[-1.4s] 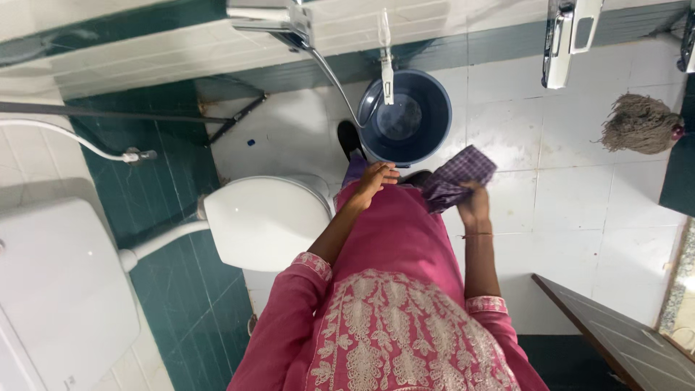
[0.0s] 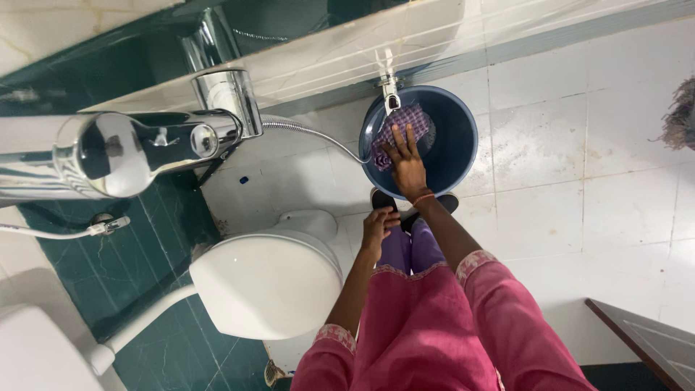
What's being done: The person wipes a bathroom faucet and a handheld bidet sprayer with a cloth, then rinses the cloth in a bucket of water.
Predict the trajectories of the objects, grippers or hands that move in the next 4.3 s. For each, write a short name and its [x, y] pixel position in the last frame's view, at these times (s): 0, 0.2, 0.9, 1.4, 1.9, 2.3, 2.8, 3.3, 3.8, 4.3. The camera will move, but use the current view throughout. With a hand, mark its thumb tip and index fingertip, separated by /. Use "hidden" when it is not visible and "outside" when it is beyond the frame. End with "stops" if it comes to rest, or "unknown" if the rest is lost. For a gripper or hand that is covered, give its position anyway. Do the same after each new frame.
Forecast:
purple checkered cloth: [400, 133] [398, 152] [383, 106] [410, 89] [405, 157] [403, 128] [391, 162] [535, 307] outside outside
left hand: [385, 211]/[392, 210] [382, 196]/[390, 195] [385, 214]/[393, 213] [381, 204]/[388, 204] [382, 203]/[388, 205] [378, 208]/[385, 209] [380, 212]/[388, 211] [530, 289]/[527, 256] outside outside
right hand: [400, 163]/[383, 147] [413, 168]/[409, 139] [365, 139]/[363, 138] [405, 109]/[402, 82] [416, 168]/[415, 151] [393, 149]/[383, 139] [400, 169]/[397, 154] [559, 310]/[542, 286] outside outside

